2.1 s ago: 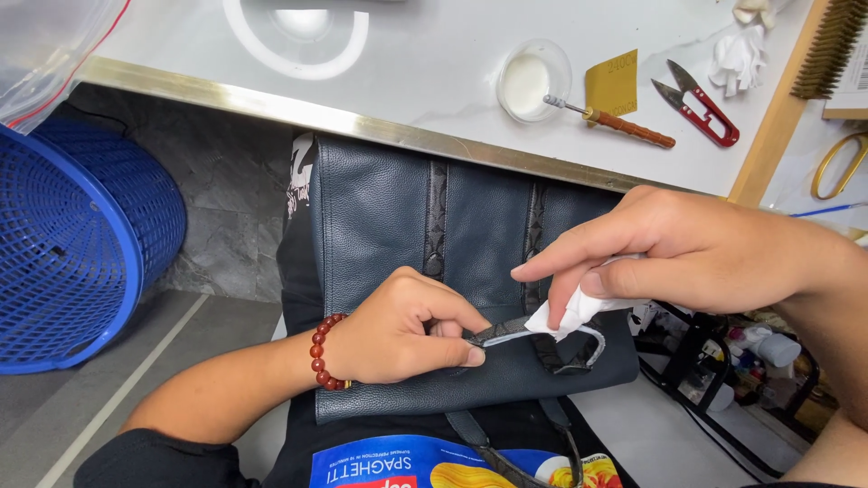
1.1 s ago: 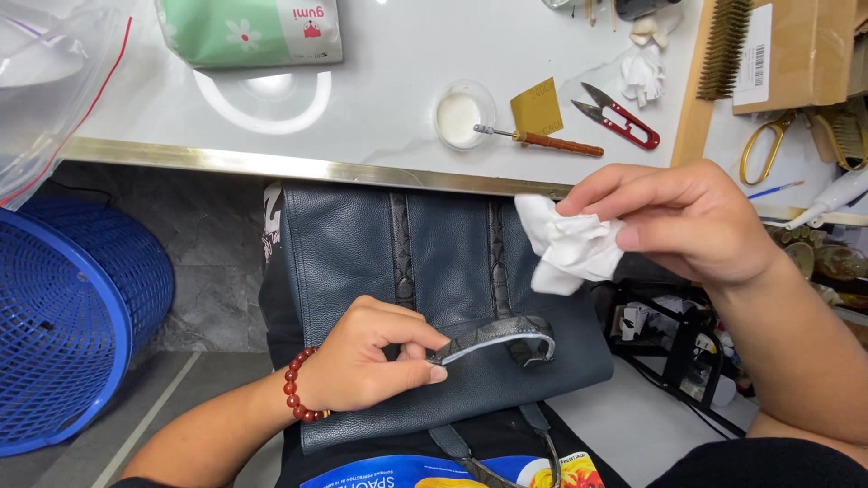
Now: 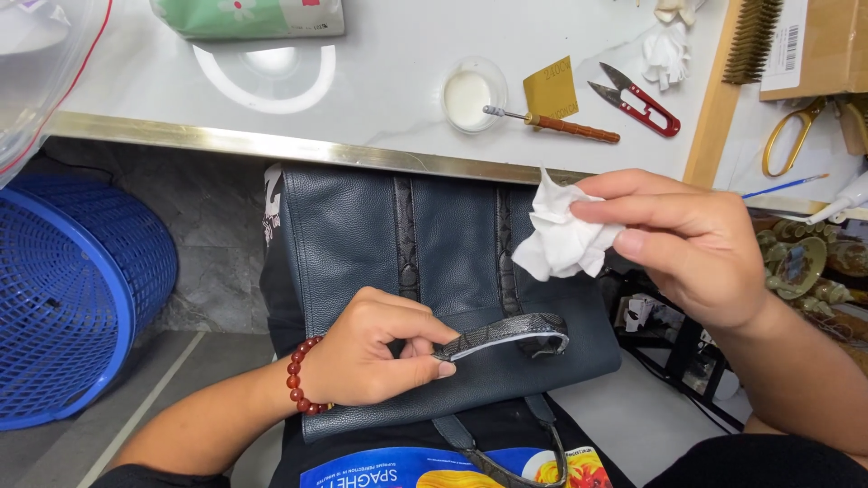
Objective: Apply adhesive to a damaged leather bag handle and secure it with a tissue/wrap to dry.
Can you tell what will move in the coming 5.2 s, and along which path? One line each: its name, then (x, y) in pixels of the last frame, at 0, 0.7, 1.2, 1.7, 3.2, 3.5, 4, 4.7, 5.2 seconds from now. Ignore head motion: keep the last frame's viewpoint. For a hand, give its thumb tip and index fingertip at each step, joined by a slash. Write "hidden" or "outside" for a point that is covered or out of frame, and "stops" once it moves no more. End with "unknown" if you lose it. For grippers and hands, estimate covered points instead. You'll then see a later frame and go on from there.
crumpled white tissue: (564, 233) (572, 255) (536, 289) (490, 331) (549, 320) (549, 320) (578, 298) (577, 310) (566, 323)
dark blue leather bag: (450, 287) (434, 278) (425, 277) (434, 283) (440, 290) (442, 290) stops
right hand: (619, 235)/(591, 214) (613, 263)/(570, 257) (546, 284)/(515, 258) (513, 320)/(483, 330) (559, 316)/(536, 319) (569, 326)/(532, 331) (585, 341)/(548, 337) (566, 322)/(552, 315) (555, 344)/(550, 334)

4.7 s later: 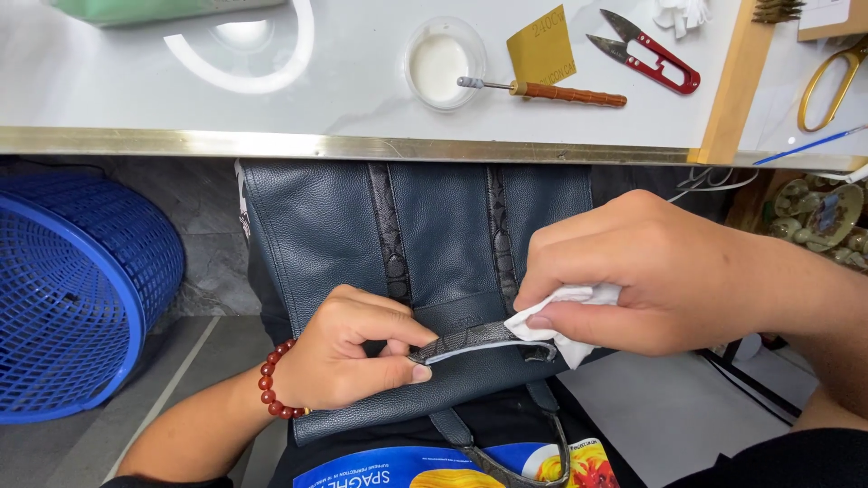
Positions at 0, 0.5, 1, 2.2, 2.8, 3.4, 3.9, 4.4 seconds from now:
crumpled white tissue: (563, 309) (554, 323) (538, 326) (502, 333) (467, 343) (548, 309) (558, 315) (542, 314)
dark blue leather bag: (434, 287) (428, 288) (429, 288) (408, 280) (402, 279) (429, 289) (440, 289) (437, 288)
left hand: (422, 374)/(434, 347) (425, 380)/(435, 352) (425, 380)/(437, 353) (424, 388)/(439, 366) (425, 389)/(428, 371) (419, 374)/(431, 349) stops
right hand: (550, 322)/(535, 315) (539, 347)/(533, 335) (525, 349)/(517, 341) (475, 362)/(473, 355) (445, 369)/(435, 363) (530, 336)/(520, 333) (556, 335)/(540, 329) (539, 335)/(523, 329)

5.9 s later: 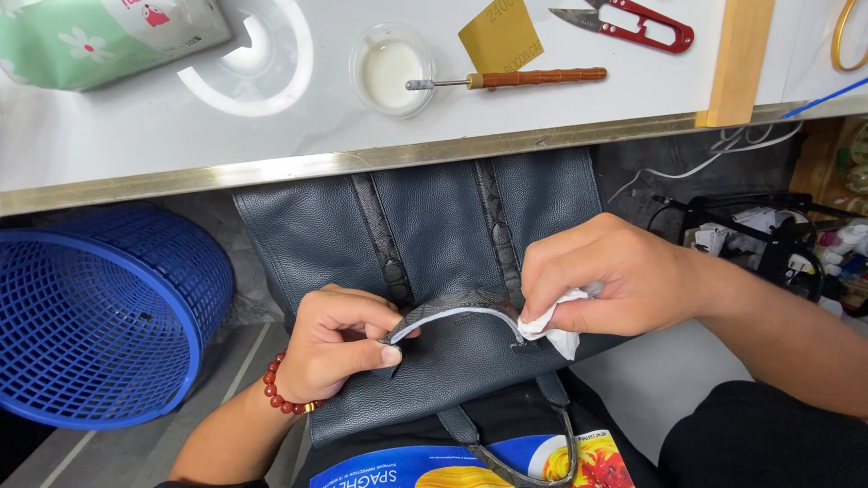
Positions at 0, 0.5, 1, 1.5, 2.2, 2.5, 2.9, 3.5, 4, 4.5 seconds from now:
crumpled white tissue: (551, 320) (573, 310) (583, 304) outside outside stops
wooden-handled glue applicator: (507, 79) (507, 79) (507, 79) (507, 79) (505, 86) (499, 84) (455, 88) (448, 72) outside (456, 76)
dark blue leather bag: (439, 290) (443, 290) (449, 296) (436, 308) (415, 301) (407, 299) (407, 303) stops
left hand: (396, 356)/(408, 333) (389, 350)/(406, 327) (383, 331)/(400, 309) (377, 314)/(395, 293) (381, 321)/(397, 302) (380, 327)/(396, 304) (391, 344)/(402, 316) stops
right hand: (551, 325)/(533, 320) (570, 316)/(553, 311) (581, 288)/(563, 288) outside (521, 111)/(517, 88) (532, 101)/(517, 84) (471, 106)/(457, 87) (451, 96)/(437, 46) outside (410, 100)/(394, 72)

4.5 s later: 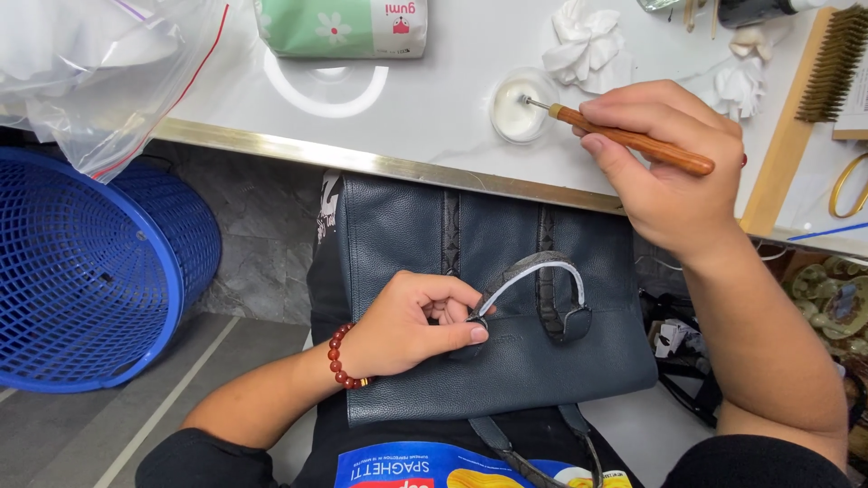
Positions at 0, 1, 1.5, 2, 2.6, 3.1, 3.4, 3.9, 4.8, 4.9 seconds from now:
wooden-handled glue applicator: (610, 131) (664, 131) (639, 127) (640, 144) (644, 132) (651, 141) (656, 135) (665, 124) (705, 244) (702, 243)
left hand: (480, 337)/(486, 317) (477, 326)/(484, 308) (473, 309)/(478, 293) (470, 297)/(474, 284) (468, 298)/(472, 285) (472, 305)/(477, 287) stops
right hand: (592, 137)/(596, 115) (671, 122)/(684, 116) (662, 125)/(660, 137) (651, 150)/(665, 142) (675, 133)/(677, 144) (683, 132)/(683, 155) (691, 139)/(693, 157) (699, 125)/(705, 109) (731, 238)/(742, 197) (722, 239)/(737, 196)

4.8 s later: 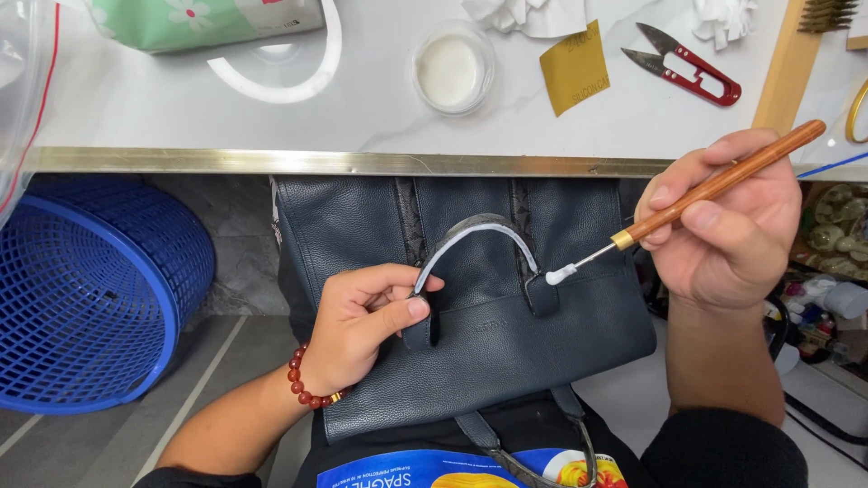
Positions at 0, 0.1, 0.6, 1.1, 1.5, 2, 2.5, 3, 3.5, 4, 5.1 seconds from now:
wooden-handled glue applicator: (681, 207) (677, 206) (666, 202) (665, 192) (670, 196) (676, 199) (674, 190) (668, 179) (667, 175) stops
left hand: (421, 304)/(435, 285) (420, 302)/(434, 283) (424, 304)/(435, 284) (424, 307)/(435, 289) (424, 309)/(436, 290) (425, 310)/(437, 292) (425, 313)/(437, 293) (422, 318)/(437, 296) (425, 321)/(437, 298) stops
right hand: (704, 203)/(715, 152) (694, 205)/(709, 151) (678, 199)/(694, 154) (678, 192)/(697, 147) (681, 193)/(699, 152) (685, 193)/(708, 152) (685, 184)/(711, 135) (684, 170)/(714, 115) (684, 165)/(717, 108) (687, 169)/(723, 109) (686, 164)/(723, 95)

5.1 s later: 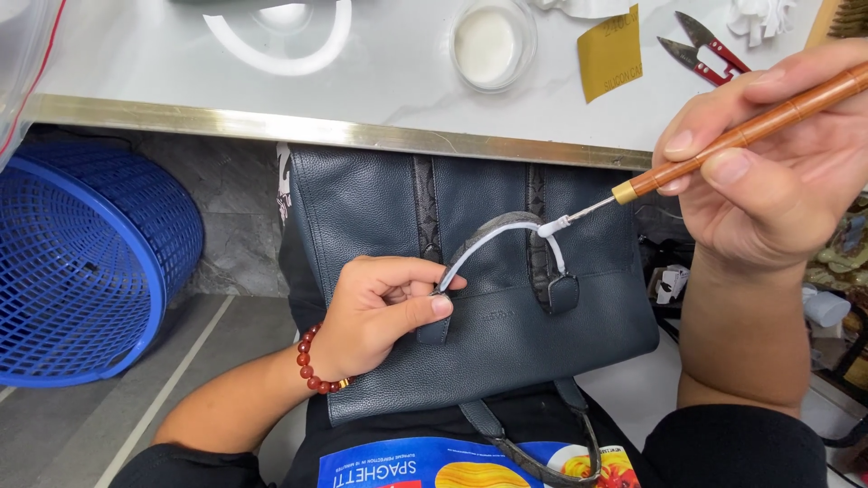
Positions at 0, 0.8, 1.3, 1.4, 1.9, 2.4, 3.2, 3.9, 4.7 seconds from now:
wooden-handled glue applicator: (708, 153) (717, 163) (712, 134) (708, 130) (709, 136) (712, 141) (715, 124) (705, 113) (712, 116)
right hand: (727, 148)/(772, 77) (733, 156)/(774, 86) (717, 132)/(747, 62) (715, 127)/(746, 56) (714, 130)/(748, 60) (718, 135)/(750, 65) (714, 125)/(742, 55) (705, 116)/(728, 38) (717, 114)/(733, 36)

